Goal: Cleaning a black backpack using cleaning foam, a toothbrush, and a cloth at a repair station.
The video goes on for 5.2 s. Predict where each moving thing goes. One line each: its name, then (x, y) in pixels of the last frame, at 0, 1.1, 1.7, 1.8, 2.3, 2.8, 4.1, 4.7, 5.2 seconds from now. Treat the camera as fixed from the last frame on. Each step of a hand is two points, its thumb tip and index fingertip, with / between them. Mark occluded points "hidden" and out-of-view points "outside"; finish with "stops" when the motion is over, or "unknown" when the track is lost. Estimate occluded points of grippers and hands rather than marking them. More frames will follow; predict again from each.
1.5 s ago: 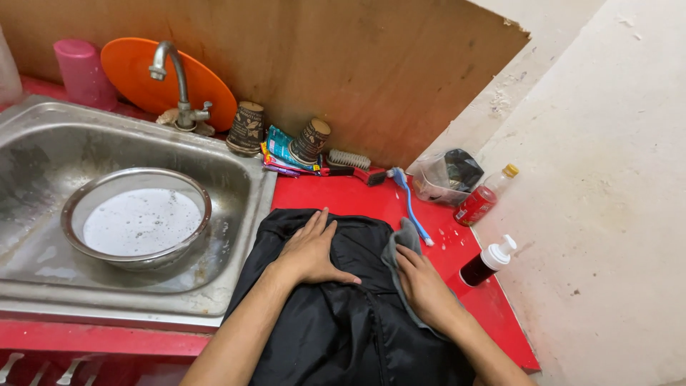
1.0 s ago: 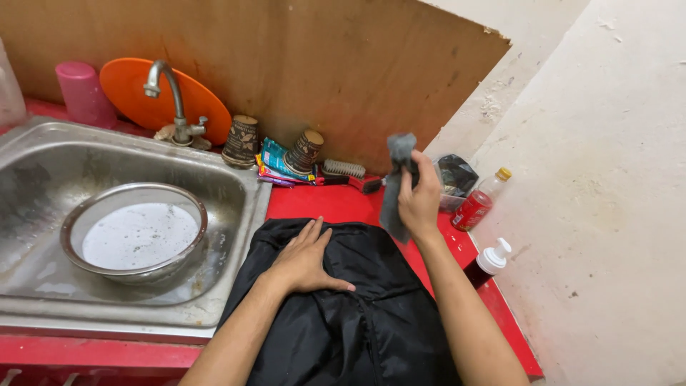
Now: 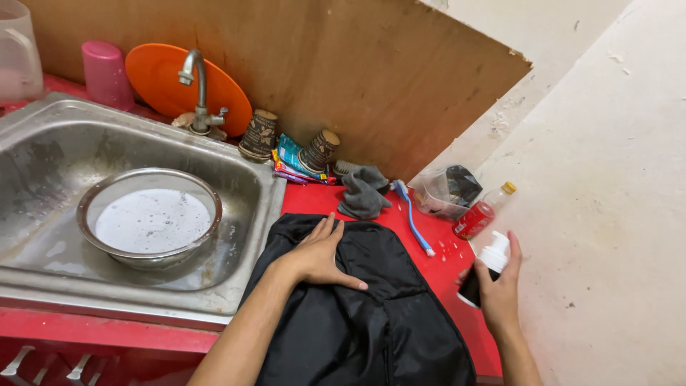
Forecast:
foam bottle with white pump: (483, 270) (376, 239) (497, 289) (500, 292) (495, 298) stops
blue toothbrush: (412, 218) (412, 218) (412, 218) (412, 218) (412, 218) (378, 170) (179, 223) (204, 189) (251, 180)
left hand: (363, 290)/(340, 221) (364, 299)/(337, 214) (360, 294)/(336, 212) (362, 296)/(337, 213) (358, 295)/(334, 214) (359, 289)/(332, 214) (342, 297)/(336, 219) (342, 289)/(336, 231) (350, 292)/(345, 251)
right hand: (478, 260)/(508, 232) (363, 254)/(355, 214) (484, 275)/(520, 258) (489, 278)/(525, 265) (410, 241)/(414, 218) (404, 200)/(397, 183) (203, 227)/(200, 221) (226, 203)/(220, 193) (269, 193)/(266, 187)

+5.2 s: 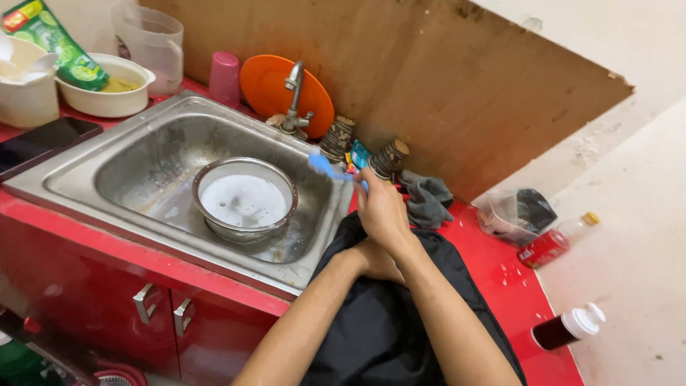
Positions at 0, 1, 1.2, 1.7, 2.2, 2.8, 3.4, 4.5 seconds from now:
blue toothbrush: (341, 175) (466, 312) (446, 296) (446, 296) (436, 281) (460, 320) (458, 312) (466, 336)
left hand: (418, 289)/(414, 253) (422, 300)/(403, 224) (416, 299)/(402, 223) (412, 306)/(402, 225) (416, 301)/(398, 218) (415, 304)/(404, 217) stops
right hand: (357, 187)/(354, 182) (497, 333)/(500, 339) (470, 319)/(473, 318) (468, 322)/(472, 321) (456, 297)/(458, 301) (493, 340)/(488, 341) (481, 338)/(478, 333) (495, 361)/(490, 360)

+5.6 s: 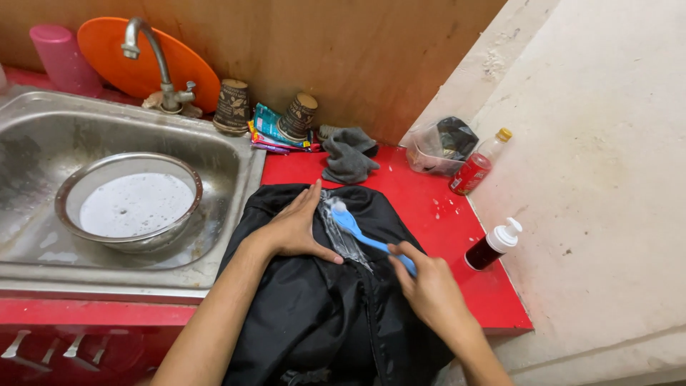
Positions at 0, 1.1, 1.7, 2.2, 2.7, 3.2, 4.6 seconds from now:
blue toothbrush: (372, 242) (359, 222) (369, 241) (363, 252) (364, 259) (363, 259) (367, 237)
right hand: (391, 262)/(392, 256) (368, 238)/(366, 230) (392, 255)/(389, 247) (390, 267)/(388, 264) (400, 277)/(396, 273) (402, 273)/(398, 270) (394, 250)/(389, 240)

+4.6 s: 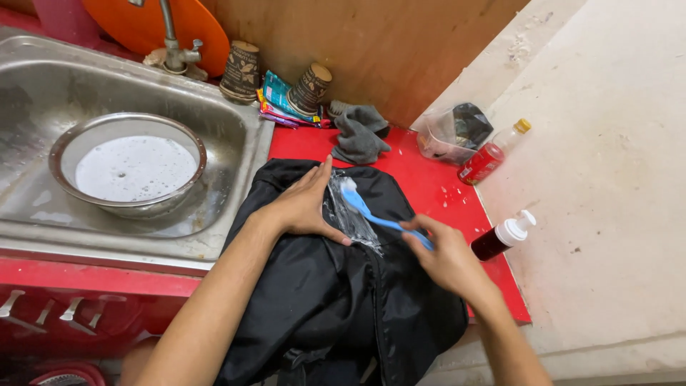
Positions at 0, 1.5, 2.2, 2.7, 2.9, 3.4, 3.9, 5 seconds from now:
gray cloth: (361, 134) (361, 134) (340, 142) (353, 240) (380, 201) (362, 212) (378, 249) (354, 193)
blue toothbrush: (384, 222) (466, 212) stops
left hand: (351, 249)/(329, 157) (348, 169)/(312, 134) (295, 136)/(289, 109) (326, 164)/(303, 129) (323, 171)/(307, 134) (313, 180)/(305, 139) (307, 180)/(306, 142) (323, 182)/(324, 180)
right hand: (404, 237)/(398, 226) (363, 162)/(373, 141) (346, 108)/(360, 98) (349, 239)/(345, 221) (372, 186)/(375, 156) (360, 213)/(348, 196) (388, 255)/(366, 247) (340, 202)/(339, 183)

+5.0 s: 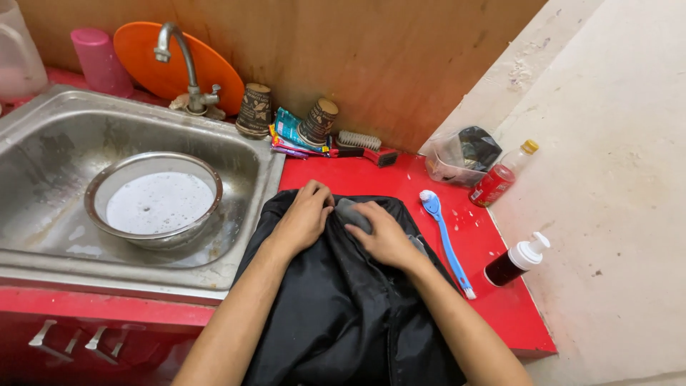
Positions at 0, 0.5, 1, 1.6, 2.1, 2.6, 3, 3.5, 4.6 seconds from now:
gray cloth: (359, 219) (412, 260) (404, 302) (398, 296) (361, 267) (356, 263) (359, 219) (367, 223) (415, 292)
right hand: (346, 228)/(345, 209) (403, 246)/(392, 232) (393, 301)/(387, 297) (386, 290)/(375, 279) (361, 277)/(354, 273) (350, 269)/(342, 263) (353, 227)/(348, 214) (362, 228)/(358, 217) (407, 281)/(392, 277)

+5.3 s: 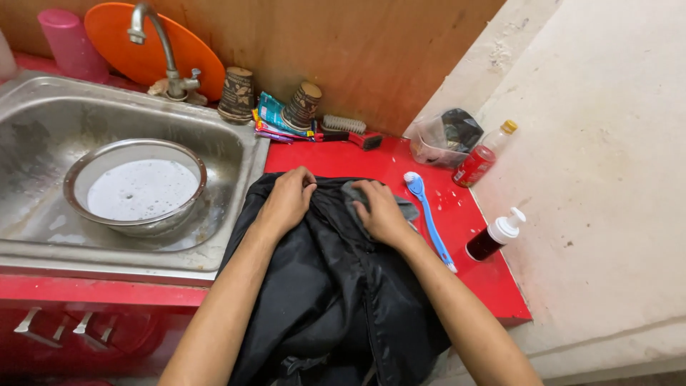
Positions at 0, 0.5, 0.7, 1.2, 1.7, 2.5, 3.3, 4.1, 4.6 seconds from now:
gray cloth: (370, 204) (392, 221) (350, 215) (371, 204) (415, 279) (360, 196) (401, 257) (355, 187) (372, 199)
right hand: (354, 204)/(350, 185) (391, 202)/(383, 178) (337, 235)/(326, 217) (377, 187)/(371, 171) (405, 279)/(393, 265) (359, 179)/(359, 165) (372, 249)/(365, 243) (326, 205)/(323, 184) (354, 214)/(345, 197)

